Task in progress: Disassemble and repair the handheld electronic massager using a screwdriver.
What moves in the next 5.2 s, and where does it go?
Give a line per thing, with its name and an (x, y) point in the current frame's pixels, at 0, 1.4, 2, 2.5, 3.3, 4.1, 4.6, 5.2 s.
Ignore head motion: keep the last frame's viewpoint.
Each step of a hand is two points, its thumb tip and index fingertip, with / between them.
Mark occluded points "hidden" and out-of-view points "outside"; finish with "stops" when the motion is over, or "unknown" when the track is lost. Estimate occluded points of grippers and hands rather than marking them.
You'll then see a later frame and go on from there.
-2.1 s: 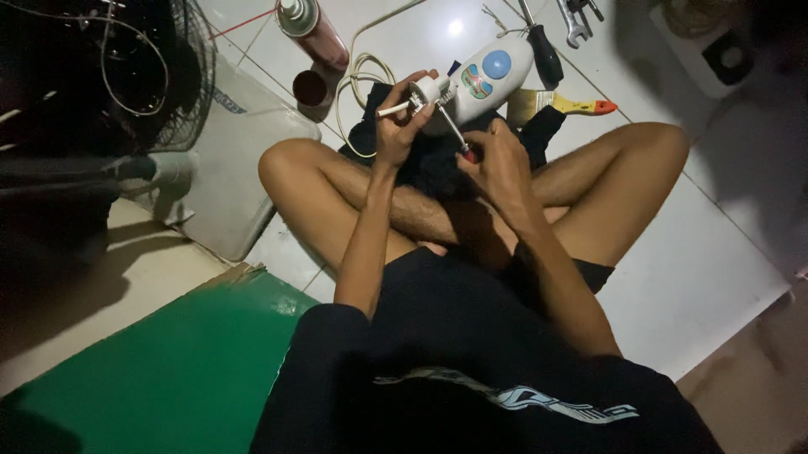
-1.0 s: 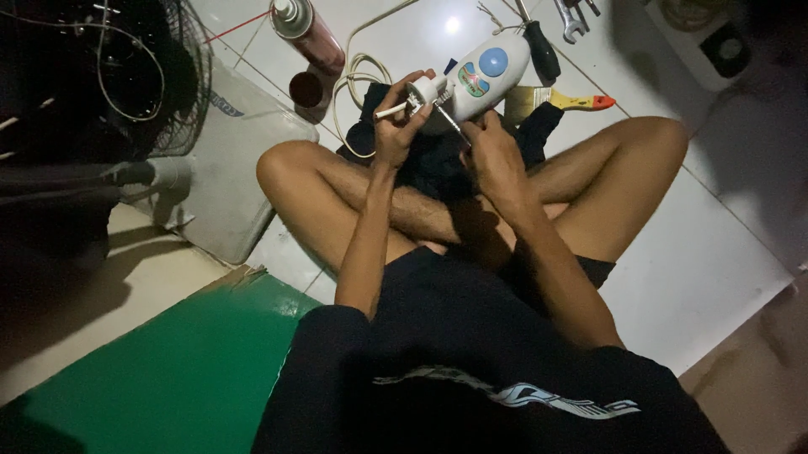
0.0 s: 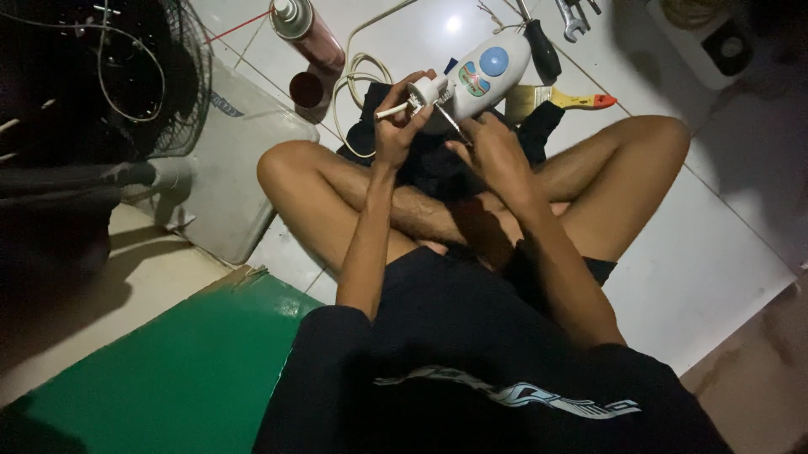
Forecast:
red screwdriver handle: (473, 151) (495, 142) (475, 168) (478, 163) (484, 148) stops
long metal screwdriver shaft: (451, 122) (498, 108) stops
left hand: (431, 106)/(423, 75) (423, 142)/(416, 144) (423, 106)/(426, 116) (421, 109)/(430, 111) (430, 130)/(408, 96) (423, 120)/(411, 96) stops
right hand: (449, 146)/(454, 119) (486, 120)/(490, 118) (483, 130)/(499, 126) (457, 133)/(468, 116) (426, 112)/(420, 121) (434, 113)/(433, 116) (430, 118)/(436, 113) (428, 118)/(432, 113)

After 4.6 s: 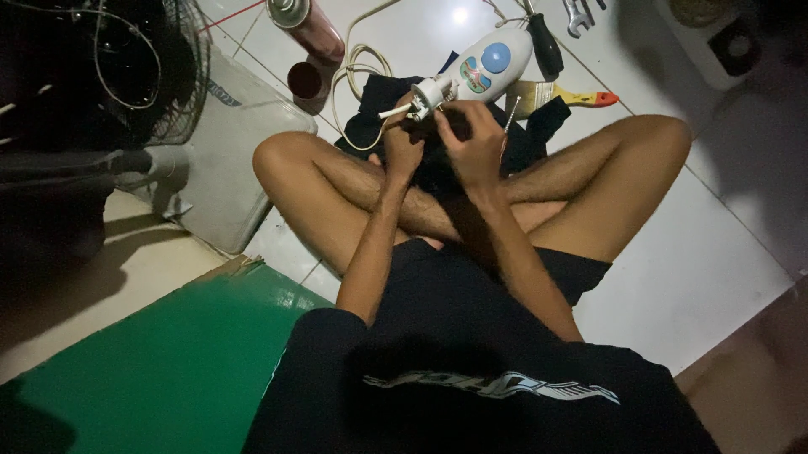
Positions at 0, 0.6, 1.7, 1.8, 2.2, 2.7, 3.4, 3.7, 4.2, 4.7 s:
small metal screw: (438, 108) (435, 108) (482, 165) (483, 169) (479, 169) (477, 162) (480, 159) (472, 158) (467, 137) (467, 140)
left hand: (430, 113)/(423, 91) (432, 114)/(420, 92) (471, 178)/(468, 155) (479, 178)/(481, 157) (478, 175)/(477, 163) (458, 146)/(464, 148) (477, 161)/(475, 151) (466, 153)/(467, 151) (404, 133)/(409, 148) (446, 112)/(412, 63)
right hand: (437, 113)/(444, 107) (436, 113)/(440, 107) (485, 167)/(493, 162) (488, 171)/(495, 164) (480, 175)/(485, 163) (480, 169)/(488, 157) (476, 169)/(482, 159) (472, 166)/(474, 158) (471, 143)/(466, 134) (469, 142)/(466, 133)

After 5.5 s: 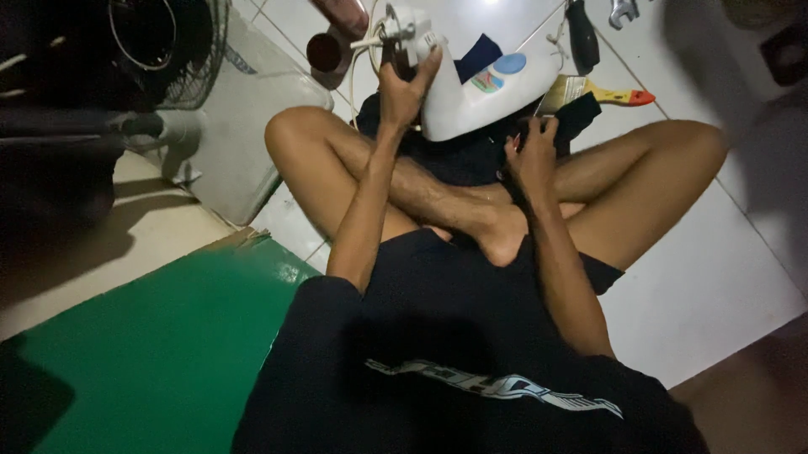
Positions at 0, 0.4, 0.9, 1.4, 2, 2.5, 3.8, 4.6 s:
white massager body with blue dial: (481, 88) (475, 88) (470, 94) (493, 100) (476, 97) (475, 91) (508, 133) (496, 100)
red screwdriver handle: (516, 141) (516, 141) (516, 141) (516, 141) (516, 141) (516, 141) hidden (677, 126)
long metal screwdriver shaft: (540, 105) (540, 105) (540, 105) (540, 105) (540, 105) (540, 105) hidden (627, 98)
left hand: (438, 56)/(433, 47) (422, 53)/(409, 37) (422, 59)/(421, 44) (425, 86)/(430, 79) (429, 65)/(414, 30) (409, 62)/(400, 50) (431, 49)/(431, 27) (360, 55)/(370, 35)
right hand: (510, 136)/(521, 121) (509, 134)/(517, 122) (485, 119)/(488, 105) (414, 64)/(411, 51) (593, 91)/(607, 69) (606, 98)/(604, 84) (572, 115)/(586, 104) (658, 130)/(635, 131)

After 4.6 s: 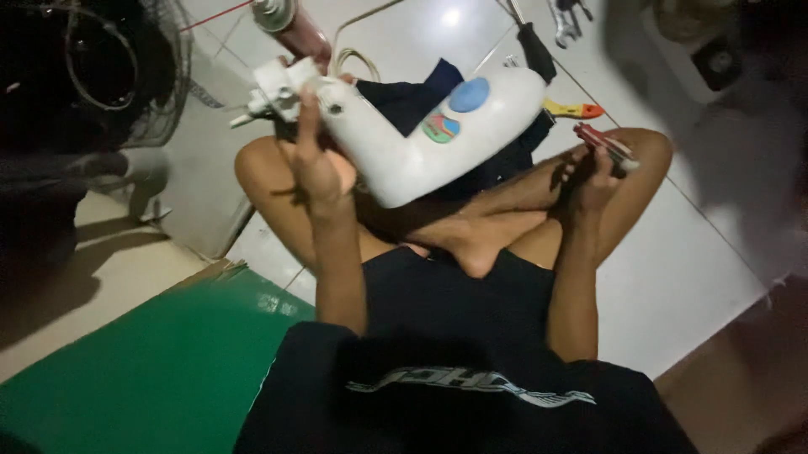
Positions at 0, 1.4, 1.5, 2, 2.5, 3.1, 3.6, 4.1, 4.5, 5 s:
white massager body with blue dial: (433, 136) (452, 162) (454, 162) (435, 210) (451, 197) (459, 205) (463, 198) (448, 169) (448, 197) (450, 195)
long metal screwdriver shaft: (563, 124) (619, 104) (624, 103) (473, 183) (457, 206) (489, 126) (518, 149) (605, 133) (504, 180) (488, 169)
left hand: (312, 95)/(323, 76) (366, 111)/(363, 86) (368, 111)/(347, 74) (411, 128)/(405, 118) (401, 146)/(376, 102) (423, 146)/(386, 103) (414, 135)/(390, 92) (367, 108)/(358, 72) (410, 120)/(397, 107) (419, 131)/(395, 101)
right hand: (601, 148)/(581, 149) (576, 109)/(588, 101) (594, 88)/(597, 96) (413, 166)/(427, 163) (401, 175)/(405, 180) (439, 135)/(449, 130) (458, 146)/(473, 144) (589, 95)/(574, 84) (447, 149)/(445, 135) (419, 140)/(430, 136)

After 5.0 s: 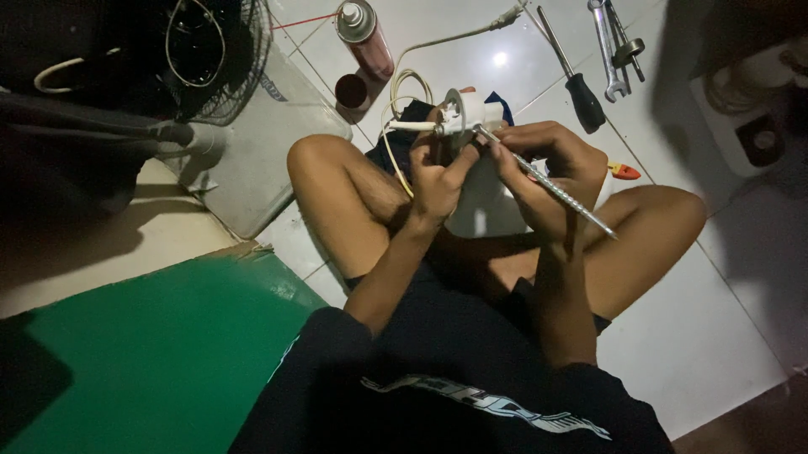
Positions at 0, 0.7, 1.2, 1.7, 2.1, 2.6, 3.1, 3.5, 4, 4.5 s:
white massager body with blue dial: (508, 199) (514, 192) (501, 195) (468, 146) (472, 144) (445, 134) (487, 162) (496, 172) (500, 181) (503, 184)
long metal screwdriver shaft: (547, 182) (561, 164) (528, 190) (585, 164) (612, 151) (635, 140) (640, 134) (645, 127) (656, 114) (702, 83)
paintbrush with yellow and orange handle: (612, 168) (612, 168) (612, 168) (612, 168) (593, 156) (612, 148) (624, 150) (681, 133) (588, 137) (622, 118)
left hand: (488, 135)/(473, 103) (481, 133)/(468, 96) (462, 139)/(449, 111) (412, 113)/(402, 108) (410, 109)/(394, 92) (363, 97)/(357, 83) (426, 108)/(412, 90) (454, 115)/(450, 103) (468, 137)/(465, 112) (481, 156)/(481, 112)
right hand: (492, 141)/(504, 138) (507, 139)/(524, 143) (477, 145)/(490, 145) (646, 131)/(614, 130) (609, 176)/(605, 161) (630, 167)/(632, 162) (619, 137)/(630, 130) (677, 137)/(673, 136) (595, 124)/(597, 121) (643, 105)/(641, 100)

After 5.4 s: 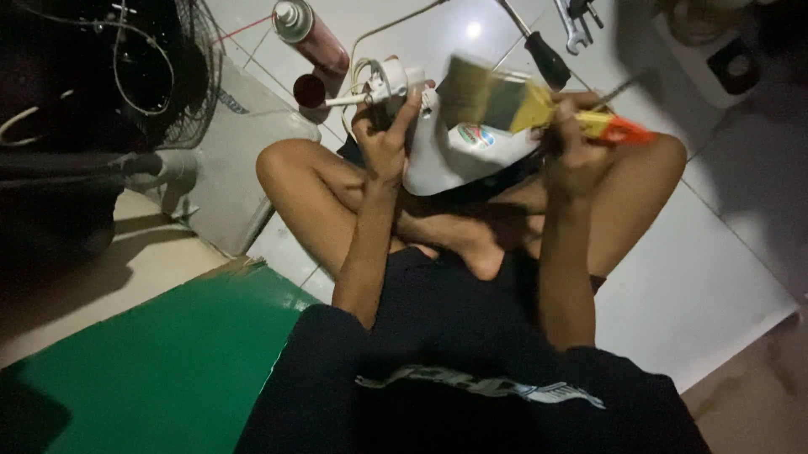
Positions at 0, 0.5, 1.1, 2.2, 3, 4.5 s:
white massager body with blue dial: (468, 143) (427, 84) (458, 85) stops
red screwdriver handle: (498, 156) (498, 156) (498, 156) (457, 129) (470, 134) (465, 147)
long metal screwdriver shaft: (616, 92) hidden hidden (565, 101) (541, 111) (497, 105)
paintbrush with yellow and orange handle: (543, 108) (569, 101) (543, 117) (547, 109) stops
left hand: (419, 92)/(403, 70) (392, 68)/(381, 49) (421, 89)/(406, 54) (474, 133)/(469, 116) (480, 145)/(478, 125) (478, 152)/(480, 119)
right hand: (565, 99)/(565, 97) (565, 117)/(561, 99) (526, 135)/(529, 125) (566, 93)/(543, 105) (524, 105)/(514, 110) (483, 125)/(486, 133)

